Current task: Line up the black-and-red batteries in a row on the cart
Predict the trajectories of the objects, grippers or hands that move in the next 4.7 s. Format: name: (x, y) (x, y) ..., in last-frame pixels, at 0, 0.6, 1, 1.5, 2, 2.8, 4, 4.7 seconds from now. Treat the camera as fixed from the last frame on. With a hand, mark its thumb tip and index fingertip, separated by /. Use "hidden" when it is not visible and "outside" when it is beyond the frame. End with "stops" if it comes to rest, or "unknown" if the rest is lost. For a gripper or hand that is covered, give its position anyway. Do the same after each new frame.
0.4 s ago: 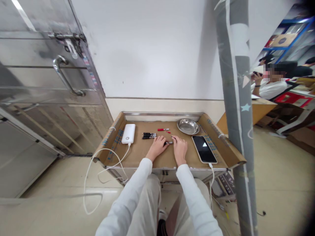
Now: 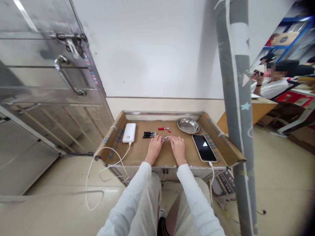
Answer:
red-capped marker pen: (164, 128) (164, 128) (164, 128) (164, 128) (164, 128) (164, 128) (164, 128) (169, 141)
black-capped marker pen: (164, 139) (151, 137) stops
left hand: (163, 141)/(163, 139) (151, 140)/(152, 137) (161, 140)/(162, 137) (163, 135)/(165, 133) (164, 134)/(166, 133) (166, 133)/(167, 132) (165, 133)/(167, 132) (167, 141)/(167, 141)
right hand: (170, 139)/(167, 136) (170, 135)/(167, 131) (171, 135)/(168, 131) (169, 134)/(168, 133) (170, 135)/(169, 135) (172, 133)/(169, 133) (170, 133)/(167, 132) (173, 136)/(172, 135)

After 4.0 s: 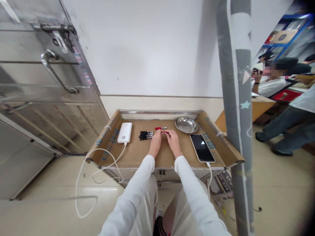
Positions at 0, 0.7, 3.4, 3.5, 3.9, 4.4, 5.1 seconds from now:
red-capped marker pen: (161, 128) (165, 141) (155, 135) (157, 133) (161, 134) stops
left hand: (162, 133)/(164, 132) (164, 142)/(164, 141) unknown
right hand: (167, 133)/(164, 132) (170, 137)/(169, 135) (158, 136)/(159, 138) (160, 135)/(161, 136) (163, 134)/(163, 134) (168, 133)/(167, 131) (165, 140)/(164, 140)

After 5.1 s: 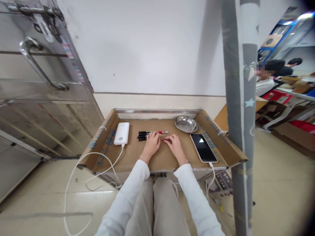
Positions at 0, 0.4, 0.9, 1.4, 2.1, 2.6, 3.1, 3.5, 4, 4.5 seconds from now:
black-capped marker pen: (144, 139) (144, 139) (147, 138) (155, 142) (161, 133) (162, 137) (163, 140) (163, 137) (162, 135) (163, 134)
black-capped marker pen: (144, 137) (144, 137) (144, 137) (144, 137) (144, 137) (144, 137) (144, 137) (144, 137) (147, 136) (154, 138)
left hand: (159, 138)/(162, 136) (159, 137)/(159, 136) (148, 139)/(148, 136) (150, 144)/(151, 143) (155, 130)/(154, 128) (156, 139)/(160, 137) (159, 148)/(161, 149) (159, 138)/(161, 139) (151, 138)/(152, 136) (152, 141)/(152, 141)
right hand: (165, 140)/(164, 140) (168, 136)/(165, 135) (167, 139)/(162, 137) (162, 139)/(160, 137) (172, 137)/(168, 137) (170, 138)/(168, 136) (166, 142)/(162, 141) (167, 140)/(165, 140) (168, 139)/(164, 139) (166, 141)/(161, 134)

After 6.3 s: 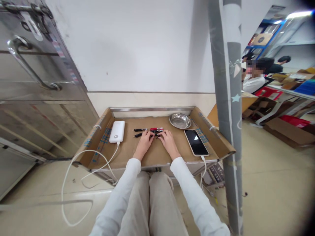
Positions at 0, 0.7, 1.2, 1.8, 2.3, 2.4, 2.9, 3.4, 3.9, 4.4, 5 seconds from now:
black-capped marker pen: (140, 134) (142, 133) (151, 134) (152, 133) (150, 132) (150, 132) (150, 133) (151, 133) (156, 135) stops
left hand: (153, 137)/(154, 136) (147, 134)/(147, 133) (149, 137)/(149, 134) (150, 135)/(148, 130) (147, 133)/(147, 130) (147, 133)/(147, 130) (148, 134)/(147, 131) (147, 133)/(146, 131) (154, 138)/(154, 137) (154, 137)/(155, 136) (152, 136)/(152, 135)
right hand: (160, 137)/(158, 135) (163, 136)/(160, 136) (161, 136)/(158, 128) (159, 138)/(155, 133) (159, 137)/(156, 135) (159, 137)/(156, 136) (158, 137)/(157, 137) (160, 136)/(158, 135) (161, 135)/(159, 134) (158, 138)/(155, 136) (164, 137)/(159, 137)

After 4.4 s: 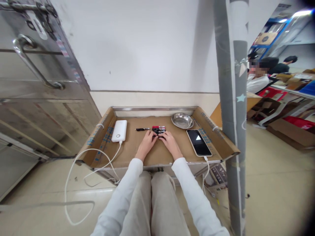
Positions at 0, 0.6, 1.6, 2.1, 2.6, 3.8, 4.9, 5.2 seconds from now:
black-capped marker pen: (143, 129) (143, 129) (158, 137) (155, 134) (151, 132) (158, 137) stops
left hand: (156, 137)/(157, 136) (154, 135)/(154, 135) (157, 138)/(158, 135) (154, 136)/(153, 130) (149, 134)/(148, 129) (154, 139)/(156, 137) (147, 133)/(145, 131) (147, 133)/(145, 129)
right hand: (160, 138)/(157, 136) (166, 137)/(161, 137) (161, 139)/(158, 130) (160, 140)/(156, 135) (160, 138)/(158, 136) (161, 138)/(159, 136) (171, 136)/(168, 131) (170, 136)/(168, 131)

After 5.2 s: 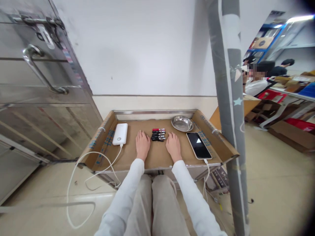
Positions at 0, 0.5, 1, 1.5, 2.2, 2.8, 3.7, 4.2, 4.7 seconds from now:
black-capped marker pen: (158, 139) (158, 139) (159, 140) (159, 139) (160, 137) (159, 136) (157, 135) (144, 134) (142, 135)
left hand: (147, 136)/(146, 132) (147, 137)/(146, 133) (155, 143)/(156, 142) (155, 138)/(156, 137) (157, 137)/(158, 137) (158, 139)/(158, 136) (157, 137)/(157, 136) (144, 135)/(147, 134) (155, 139)/(157, 139)
right hand: (170, 139)/(168, 134) (170, 140)/(167, 134) (164, 142)/(161, 142) (162, 139)/(160, 139) (165, 137)/(161, 136) (162, 138)/(159, 136) (162, 140)/(158, 131) (165, 140)/(160, 139) (164, 139)/(162, 138)

